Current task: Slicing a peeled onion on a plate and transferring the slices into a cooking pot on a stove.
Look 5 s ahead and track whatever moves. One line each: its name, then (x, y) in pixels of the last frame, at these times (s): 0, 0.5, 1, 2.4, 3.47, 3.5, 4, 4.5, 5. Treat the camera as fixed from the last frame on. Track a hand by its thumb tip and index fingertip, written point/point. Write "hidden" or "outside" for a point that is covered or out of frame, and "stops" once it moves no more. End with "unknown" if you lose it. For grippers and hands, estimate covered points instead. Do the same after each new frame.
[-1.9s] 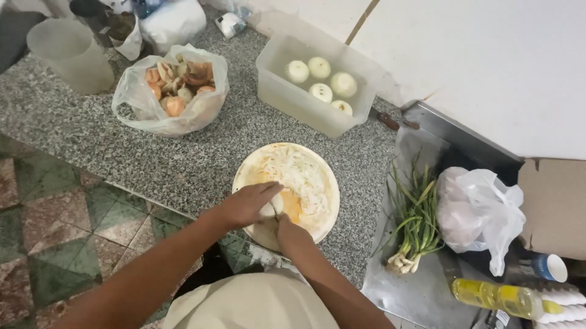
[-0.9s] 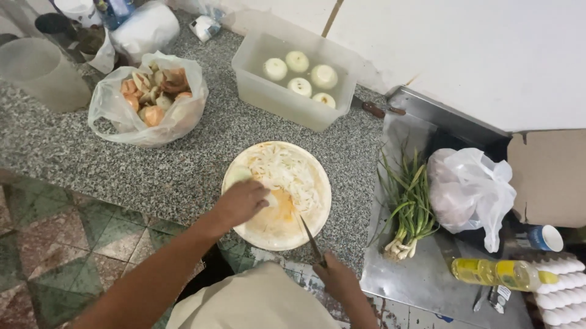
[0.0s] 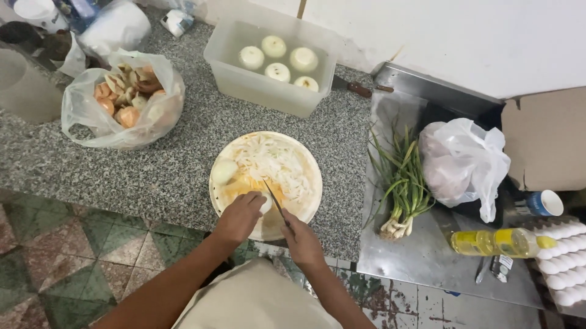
right hand: (285, 227)/(285, 209) (285, 231)/(284, 212) (287, 232)/(285, 214) (282, 233)/(287, 237) (281, 234)/(286, 237) (280, 232)/(285, 235) (280, 235)/(286, 239) stops

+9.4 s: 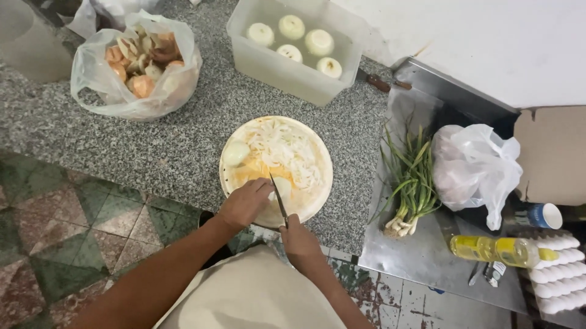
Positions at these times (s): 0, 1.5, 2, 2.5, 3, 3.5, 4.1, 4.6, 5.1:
kitchen knife: (280, 202) (278, 208) (279, 201) (276, 206) (275, 207) (276, 198) (275, 201) (275, 208) (297, 208)
left hand: (262, 201)/(274, 190) (271, 200)/(270, 191) (270, 200)/(268, 192) (271, 199)/(268, 191) (267, 201)/(264, 197) (267, 201)/(266, 195) (270, 199)/(264, 191) (269, 196)/(270, 185) (281, 187)/(293, 181)
right hand: (281, 229)/(289, 233) (279, 227)/(285, 229) (282, 226)/(288, 230) (277, 227)/(282, 229) (276, 229)/(282, 230) (277, 227)/(285, 231) (277, 228)/(285, 230) (277, 230)/(286, 225) (309, 228)/(310, 225)

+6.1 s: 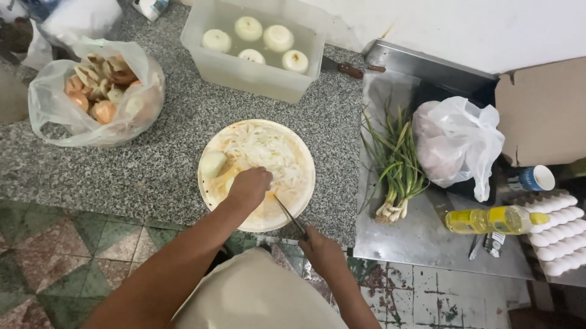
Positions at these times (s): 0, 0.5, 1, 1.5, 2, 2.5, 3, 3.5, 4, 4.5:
kitchen knife: (290, 218) (293, 221) (290, 224) (288, 219) (288, 179) (276, 218) (286, 203) (294, 197) (277, 199) (266, 196)
peeled onion half: hidden (231, 185) (231, 185) (231, 185) (231, 185) (231, 185) (230, 185) (249, 194) (252, 193) (254, 193)
left hand: (261, 186)/(263, 189) (253, 199)/(269, 180) (251, 214)/(266, 194) (248, 177)/(256, 178) (254, 154)/(257, 147) (248, 144)/(267, 135) (226, 186)/(220, 193) (249, 200)/(250, 188) (257, 203)/(249, 192) (254, 201)/(250, 197)
right hand: (300, 244)/(308, 242) (300, 249)/(309, 245) (298, 251)/(305, 246) (300, 244)/(305, 246) (298, 203)/(303, 201) (291, 242)/(295, 243) (297, 221)/(299, 224) (303, 214)/(305, 208) (290, 216)/(292, 214) (278, 216)/(283, 217)

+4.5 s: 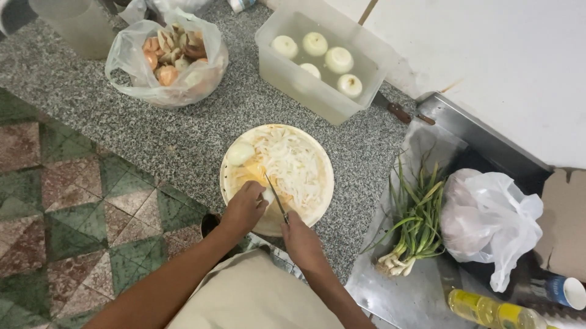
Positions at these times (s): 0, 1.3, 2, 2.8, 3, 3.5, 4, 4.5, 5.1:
kitchen knife: (277, 201) (273, 196) (273, 200) (275, 210) (274, 204) (275, 214) (273, 213) (272, 210) (271, 205)
right hand: (282, 224)/(286, 227) (278, 224)/(281, 198) (278, 226)/(279, 205) (280, 237)/(281, 214) (280, 232)/(281, 208) (280, 239)/(280, 216) (276, 234)/(276, 210) stops

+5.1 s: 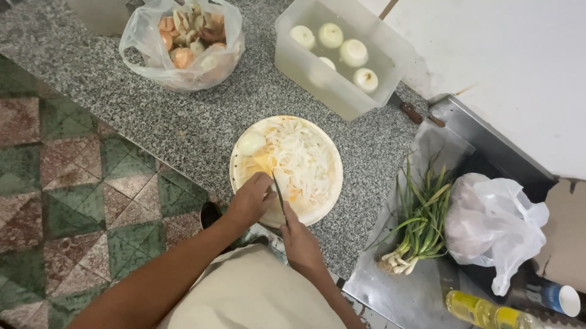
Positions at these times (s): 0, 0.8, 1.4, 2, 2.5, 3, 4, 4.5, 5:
kitchen knife: (280, 196) (278, 196) (281, 200) (279, 206) (278, 198) (281, 199) (276, 207) (282, 208) (285, 212)
left hand: (271, 194)/(269, 193) (271, 193)/(267, 194) (272, 193)/(267, 194) (273, 193)/(269, 189) (270, 192)/(267, 195) (271, 192)/(269, 191) (271, 193)/(267, 186) (260, 191)/(269, 179) (262, 196)/(261, 197)
right hand: (283, 227)/(286, 202) (280, 226)/(284, 201) (284, 232)/(288, 206) (281, 228)/(285, 204) (281, 227)/(284, 203) (284, 233)/(288, 208) (278, 223)/(280, 199) (290, 237)/(285, 208) (304, 244)/(299, 222)

